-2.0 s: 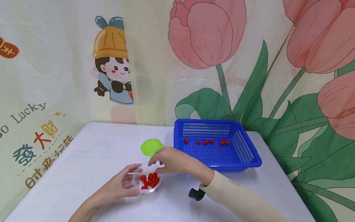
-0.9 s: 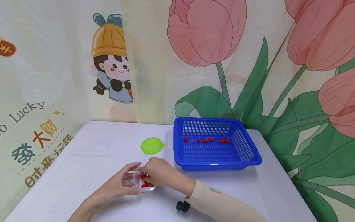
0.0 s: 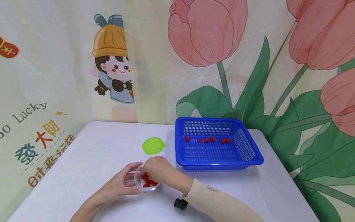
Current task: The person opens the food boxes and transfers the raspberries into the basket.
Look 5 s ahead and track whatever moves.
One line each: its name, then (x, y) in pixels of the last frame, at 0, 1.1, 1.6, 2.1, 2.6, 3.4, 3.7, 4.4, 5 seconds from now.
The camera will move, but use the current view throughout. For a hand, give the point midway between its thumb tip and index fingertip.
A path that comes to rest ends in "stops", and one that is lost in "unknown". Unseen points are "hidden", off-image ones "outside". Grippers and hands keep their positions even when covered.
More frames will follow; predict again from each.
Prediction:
red raspberry: (145, 176) (147, 172) (168, 151) (184, 137) (186, 142) (188, 145) stops
right hand: (136, 174) (140, 171) (161, 150) (175, 136) (177, 140) (179, 144) (179, 144) (178, 139) (152, 156)

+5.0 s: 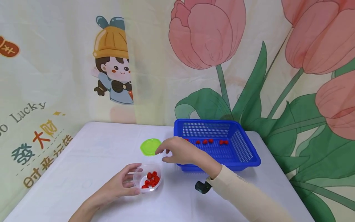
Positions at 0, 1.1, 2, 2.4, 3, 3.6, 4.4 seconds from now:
red raspberry: (155, 174) (155, 174) (152, 175) (151, 175) (149, 173) (168, 152) (193, 141)
right hand: (151, 156) (142, 174) (141, 175) (140, 176) (141, 170) (160, 152) (184, 140)

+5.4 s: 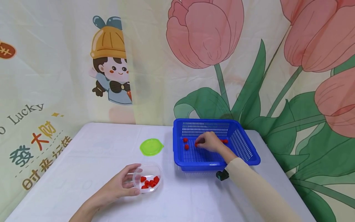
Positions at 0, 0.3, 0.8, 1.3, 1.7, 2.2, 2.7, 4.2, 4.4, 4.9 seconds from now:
right hand: (187, 144) (187, 145) (186, 146) (180, 143) (165, 149) (145, 163) (138, 171) (135, 178) stops

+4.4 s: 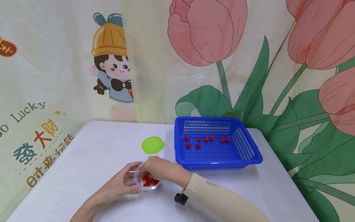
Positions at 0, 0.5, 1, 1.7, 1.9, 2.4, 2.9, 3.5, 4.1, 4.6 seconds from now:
red raspberry: (145, 177) (145, 176) (147, 172) (177, 147) (189, 141) (202, 140) (205, 143) (205, 146) stops
right hand: (136, 175) (135, 175) (139, 173) (168, 147) (180, 142) (193, 140) (197, 143) (196, 145) (190, 141) (165, 150)

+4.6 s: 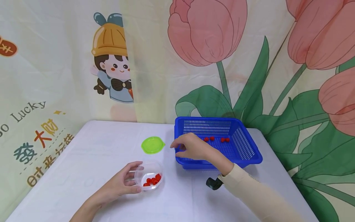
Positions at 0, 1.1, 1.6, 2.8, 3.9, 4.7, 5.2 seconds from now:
red raspberry: (149, 181) (149, 181) (149, 181) (149, 180) (150, 179) (160, 168) (188, 146)
right hand: (165, 150) (141, 174) (140, 178) (140, 179) (141, 180) (152, 169) (178, 147)

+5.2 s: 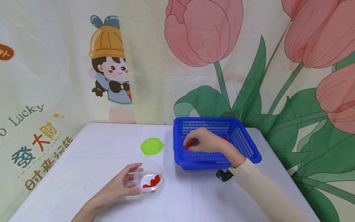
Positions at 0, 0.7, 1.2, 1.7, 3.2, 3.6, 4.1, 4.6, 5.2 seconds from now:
red raspberry: (186, 147) (208, 141) (209, 143) (211, 145) hidden (210, 146) stops
right hand: (177, 148) (198, 142) (200, 143) (200, 146) (171, 149) (150, 161) (140, 172) (138, 180) (137, 185)

